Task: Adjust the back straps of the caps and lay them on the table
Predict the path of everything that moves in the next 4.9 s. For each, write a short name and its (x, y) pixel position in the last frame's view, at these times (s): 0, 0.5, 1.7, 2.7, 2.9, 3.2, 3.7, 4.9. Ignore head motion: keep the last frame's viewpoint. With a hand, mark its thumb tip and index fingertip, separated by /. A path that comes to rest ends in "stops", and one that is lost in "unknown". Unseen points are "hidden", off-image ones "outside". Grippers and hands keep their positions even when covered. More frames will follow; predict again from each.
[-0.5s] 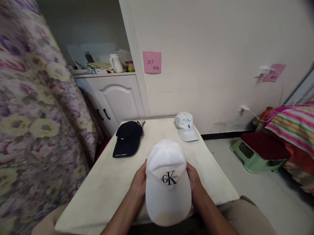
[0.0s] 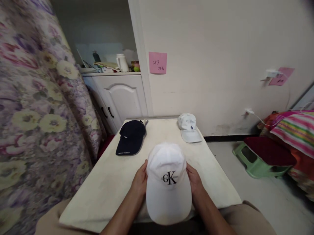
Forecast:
white CK baseball cap: (168, 182) (170, 180) (168, 123) (166, 123) (167, 125) (167, 126) stops

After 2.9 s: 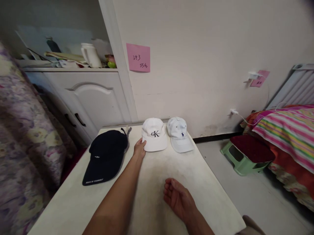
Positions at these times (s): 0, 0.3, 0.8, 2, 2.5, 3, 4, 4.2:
left hand: (144, 136)/(145, 136) (142, 140)/(142, 139) (141, 142)/(139, 141) (132, 189)/(131, 184) (105, 200)/(101, 191) (104, 201)/(101, 190) (93, 190)/(92, 187) (91, 172)/(91, 170)
right hand: (172, 181)/(168, 181) (172, 181)/(168, 181) (172, 182)/(169, 182) (171, 188)/(169, 185) stops

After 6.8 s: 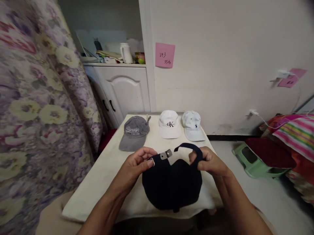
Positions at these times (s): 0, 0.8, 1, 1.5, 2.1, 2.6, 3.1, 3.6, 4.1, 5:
navy baseball cap: (173, 181) (168, 198) (160, 206) (152, 208) (158, 199) (167, 194) (168, 196) (169, 197) stops
left hand: (155, 162)/(156, 155) (156, 175)/(154, 169) (155, 180)/(152, 175) (151, 178)/(149, 176) (146, 166)/(147, 171) (156, 171)/(160, 174) (160, 174)/(165, 175) (161, 174)/(165, 176) (164, 174)/(165, 179) (163, 171)/(163, 175)
right hand: (197, 168)/(190, 167) (180, 162)/(180, 166) (168, 169)/(169, 169) (148, 181)/(154, 177) (179, 150)/(173, 148) (170, 174)/(164, 176) (170, 177)/(166, 180) (170, 176)/(167, 181) (169, 175)/(167, 180) (170, 171)/(172, 175)

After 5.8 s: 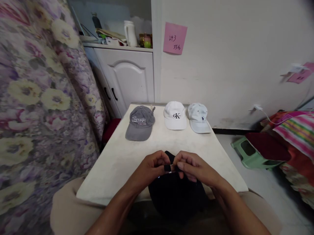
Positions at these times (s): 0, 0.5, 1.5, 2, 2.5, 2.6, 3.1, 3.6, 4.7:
navy baseball cap: (176, 189) (174, 194) stops
left hand: (174, 168)/(169, 167) (173, 173)/(168, 170) (170, 173)/(166, 181) (166, 176)/(162, 181) (158, 161)/(160, 175) (163, 166)/(161, 178) (169, 175)/(160, 180) (169, 177)/(161, 180) (169, 178)/(165, 179)
right hand: (176, 166)/(176, 169) (171, 177)/(173, 171) (171, 179)/(171, 174) (173, 179)/(174, 172) (174, 180)/(175, 172) (173, 180)/(174, 172) (173, 180)/(174, 172) (174, 178)/(177, 174) (181, 187)/(179, 179)

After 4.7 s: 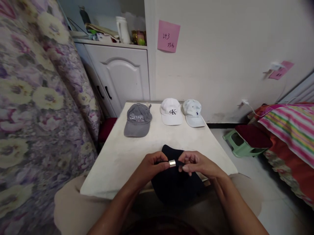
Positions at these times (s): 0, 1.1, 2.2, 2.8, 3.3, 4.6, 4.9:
navy baseball cap: (177, 180) (178, 180) (171, 179) (171, 178) (170, 179) stops
left hand: (171, 164)/(167, 166) (173, 163)/(173, 162) (167, 165)/(169, 156) (165, 165)/(170, 158) (167, 165)/(170, 160) (169, 168)/(171, 164) (168, 168)/(171, 163)
right hand: (182, 171)/(179, 165) (177, 165)/(178, 159) (175, 164)/(178, 158) (173, 161)/(176, 162) (172, 160)/(172, 163) stops

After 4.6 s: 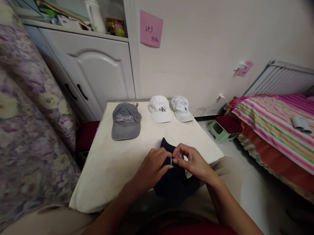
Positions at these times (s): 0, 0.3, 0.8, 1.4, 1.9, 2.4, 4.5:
navy baseball cap: (176, 176) (175, 176) (175, 176) (174, 177) (173, 175) (175, 182) (159, 158)
left hand: (171, 165)/(173, 160) (171, 165)/(172, 159) (171, 167)/(173, 160) (171, 168)/(170, 160) (169, 166)/(165, 167) (173, 171)/(164, 180) (139, 140)/(145, 141)
right hand: (173, 161)/(174, 159) (173, 158)/(173, 161) (176, 160)/(174, 160) (171, 164)/(174, 165) (178, 168)/(180, 169) (175, 173)/(179, 171) (173, 137)/(159, 145)

